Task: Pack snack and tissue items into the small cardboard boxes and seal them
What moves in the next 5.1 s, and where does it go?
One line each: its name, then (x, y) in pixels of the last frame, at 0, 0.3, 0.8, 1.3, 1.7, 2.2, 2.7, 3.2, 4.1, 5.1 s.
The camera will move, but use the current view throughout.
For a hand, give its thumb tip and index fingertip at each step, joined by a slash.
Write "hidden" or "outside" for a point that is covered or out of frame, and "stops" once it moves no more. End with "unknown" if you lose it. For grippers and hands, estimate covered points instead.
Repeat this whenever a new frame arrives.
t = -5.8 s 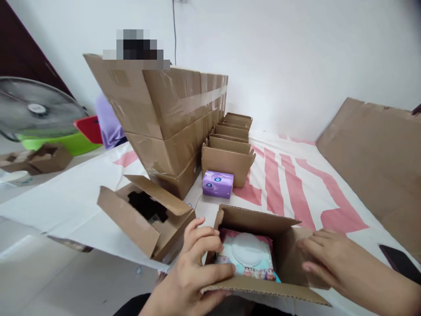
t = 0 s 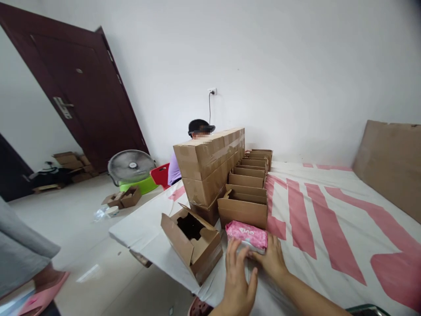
pink wet wipes pack: (247, 238) (240, 234) (241, 234) (240, 229) stops
small cardboard box with taped flaps: (193, 241) (193, 241) (199, 243) (237, 273) (279, 280) (264, 267) (259, 276) (266, 281) (276, 276) (265, 264)
green and black utility knife: (365, 310) (365, 310) (365, 310) (365, 310) (365, 310) (351, 296) (260, 239) (263, 244) hidden outside
left hand: (250, 269)/(248, 247) (215, 254)/(219, 239) (189, 215)/(185, 214) (217, 245)/(216, 230) (245, 250)/(245, 234) (240, 253)/(246, 242) (237, 249)/(246, 241) (238, 251)/(246, 241) (238, 251)/(245, 241) (240, 255)/(244, 241)
right hand: (252, 250)/(260, 235) (245, 245)/(255, 228) (248, 246)/(254, 231) (259, 244)/(258, 239) (318, 270)/(311, 267) (361, 305)/(351, 290) (268, 252)/(252, 243) (263, 250)/(252, 242) unknown

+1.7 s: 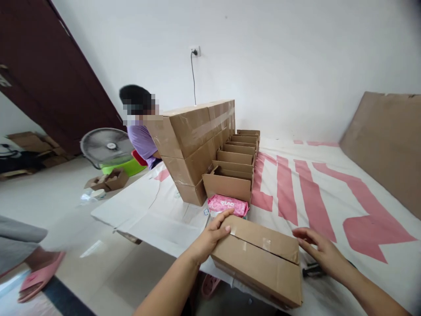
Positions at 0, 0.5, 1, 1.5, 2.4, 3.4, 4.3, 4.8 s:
small cardboard box with taped flaps: (259, 259) (246, 250) (240, 260) (246, 264) (257, 254) (246, 248) (245, 248) (243, 250)
green and black utility knife: (313, 269) (325, 255) (247, 219) (248, 222) hidden (345, 276) stops
right hand: (298, 237)/(292, 234) (330, 260)/(324, 249) (252, 228)/(237, 220) (248, 225)/(237, 218) unknown

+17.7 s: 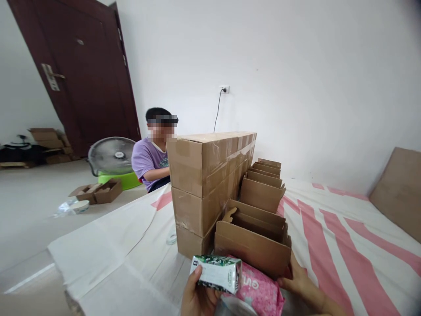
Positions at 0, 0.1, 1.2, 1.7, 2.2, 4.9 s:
small brown cardboard box: (253, 241) (251, 240) (260, 214) (257, 211) (250, 210) (250, 210)
green and white drink carton: (216, 273) (217, 274) (217, 273) (216, 273) (218, 272) outside
left hand: (207, 268)/(207, 262) (208, 268)/(207, 262) (207, 265)/(209, 258) (207, 264)/(209, 259) (208, 264)/(211, 259) outside/(221, 288)
right hand: (281, 281)/(274, 238) (279, 278)/(270, 237) (275, 231)/(277, 212) (276, 238)/(276, 227) outside/(265, 273) unknown

